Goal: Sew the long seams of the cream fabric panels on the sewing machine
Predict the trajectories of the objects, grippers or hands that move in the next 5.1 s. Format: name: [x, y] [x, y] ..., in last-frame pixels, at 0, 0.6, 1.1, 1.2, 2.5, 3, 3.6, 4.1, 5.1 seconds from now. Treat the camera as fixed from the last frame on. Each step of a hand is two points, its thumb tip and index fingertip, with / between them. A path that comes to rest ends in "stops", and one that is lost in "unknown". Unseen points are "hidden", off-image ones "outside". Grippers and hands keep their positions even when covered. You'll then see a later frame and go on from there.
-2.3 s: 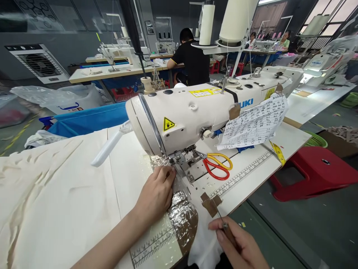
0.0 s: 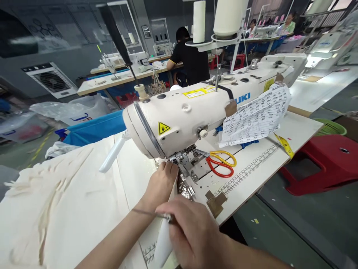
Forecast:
wooden-handled awl: [167, 217] [195, 177] [193, 175] [193, 175] [193, 175] [192, 174] [199, 207] [211, 220] [201, 203]
sheer cream fabric panel: [166, 233] [179, 192] [176, 191] [176, 191] [175, 189] [176, 189] [181, 206] [189, 210] [192, 204]
left hand: [173, 171]/[175, 176] [172, 168]/[173, 169] [171, 169]/[171, 171] [171, 170]/[171, 171] [171, 170]/[170, 170] [172, 170]/[173, 172] [169, 177]/[180, 173] [176, 185]/[184, 171] [182, 192]/[183, 174]
right hand: [175, 222]/[157, 215] [199, 188]/[192, 182] [191, 185]/[186, 179] [191, 185]/[186, 179] [189, 185]/[185, 177] [190, 186]/[186, 177] [203, 210]/[194, 202] [221, 224]/[205, 212] [208, 207]/[196, 199]

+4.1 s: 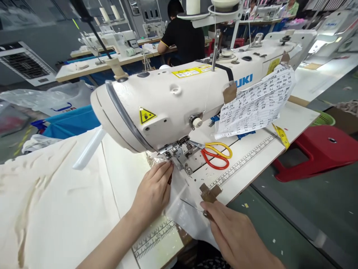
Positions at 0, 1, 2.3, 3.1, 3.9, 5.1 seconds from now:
wooden-handled awl: [205, 214] [195, 197] [195, 199] [216, 184] [218, 184] [187, 178]
sheer cream fabric panel: [182, 205] [184, 198] [179, 197] [177, 185] [156, 163] [144, 156]
left hand: [168, 179]/[177, 165] [175, 186]/[176, 167] [176, 183]/[176, 169] [175, 185]/[176, 168] [177, 187]/[177, 170] [169, 178]/[171, 164]
right hand: [216, 217]/[199, 206] [202, 201]/[190, 193] [196, 202]/[187, 201] [211, 185]/[206, 184] [211, 184]/[206, 182] [178, 189]/[175, 186]

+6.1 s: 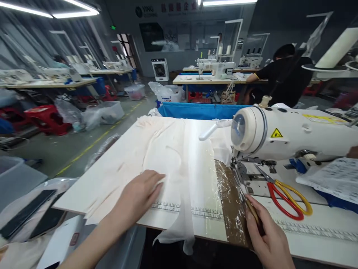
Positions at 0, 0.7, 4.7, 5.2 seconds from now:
sheer cream fabric panel: [171, 179] [156, 175] [234, 221] [239, 214]
left hand: [160, 183]/[164, 178] [107, 170]/[111, 175] [236, 183]/[235, 171] [236, 187]/[237, 176]

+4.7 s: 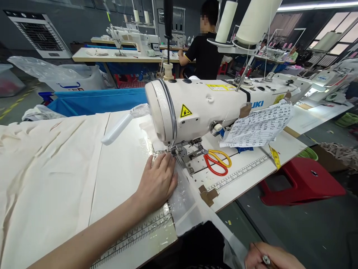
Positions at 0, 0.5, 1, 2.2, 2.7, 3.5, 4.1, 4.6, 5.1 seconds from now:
wooden-handled awl: hidden hidden [239, 235] [210, 221] [217, 224] [207, 216] [202, 224] [196, 190] [192, 171]
sheer cream fabric panel: [189, 202] [191, 192] [192, 186] [189, 202] [192, 203] [187, 194] [184, 193] [174, 181] [174, 170]
left hand: [177, 173]/[176, 159] [178, 177]/[178, 163] [178, 177]/[179, 164] [171, 173]/[175, 162] [171, 171]/[175, 162] [174, 176]/[179, 166] [171, 169]/[176, 161] [172, 159]/[173, 159] [170, 159]/[172, 160]

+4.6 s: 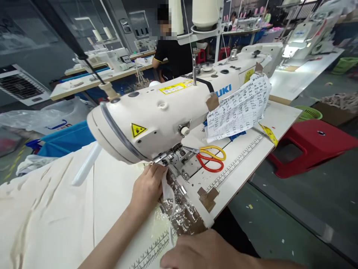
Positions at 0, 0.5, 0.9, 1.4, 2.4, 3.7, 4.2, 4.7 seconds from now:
wooden-handled awl: [190, 199] [187, 177] [186, 177] [186, 177] [185, 175] [235, 240] [232, 230] [220, 220]
sheer cream fabric panel: [169, 194] [168, 182] [166, 179] [166, 180] [167, 184] [209, 224] [211, 226] [200, 235]
left hand: [163, 172]/[166, 171] [161, 172]/[165, 172] [161, 173]/[164, 171] [162, 173]/[164, 172] [164, 172]/[164, 169] [165, 184]/[172, 173] [164, 187]/[173, 173] [161, 186]/[171, 173]
right hand: outside [185, 188]/[180, 183] [183, 188]/[177, 182] [182, 188]/[177, 181] [185, 187]/[177, 180] [231, 241]/[221, 244] [225, 232]/[220, 237] unknown

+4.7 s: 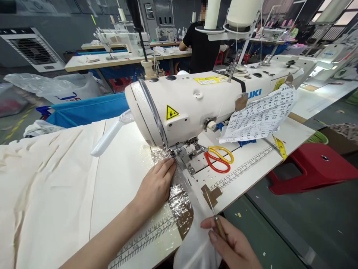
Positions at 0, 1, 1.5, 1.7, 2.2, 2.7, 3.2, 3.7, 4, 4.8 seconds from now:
wooden-handled awl: [222, 217] [205, 195] [198, 187] [196, 185] [190, 185] [167, 214] [192, 171] stops
sheer cream fabric panel: [199, 228] [191, 207] [186, 203] [186, 202] [178, 199] [172, 189] [172, 183] stops
left hand: [167, 174]/[178, 164] [166, 169]/[177, 163] [165, 170]/[176, 163] [168, 170]/[177, 165] [169, 169]/[175, 161] [169, 162]/[172, 163] [170, 161]/[170, 161] stops

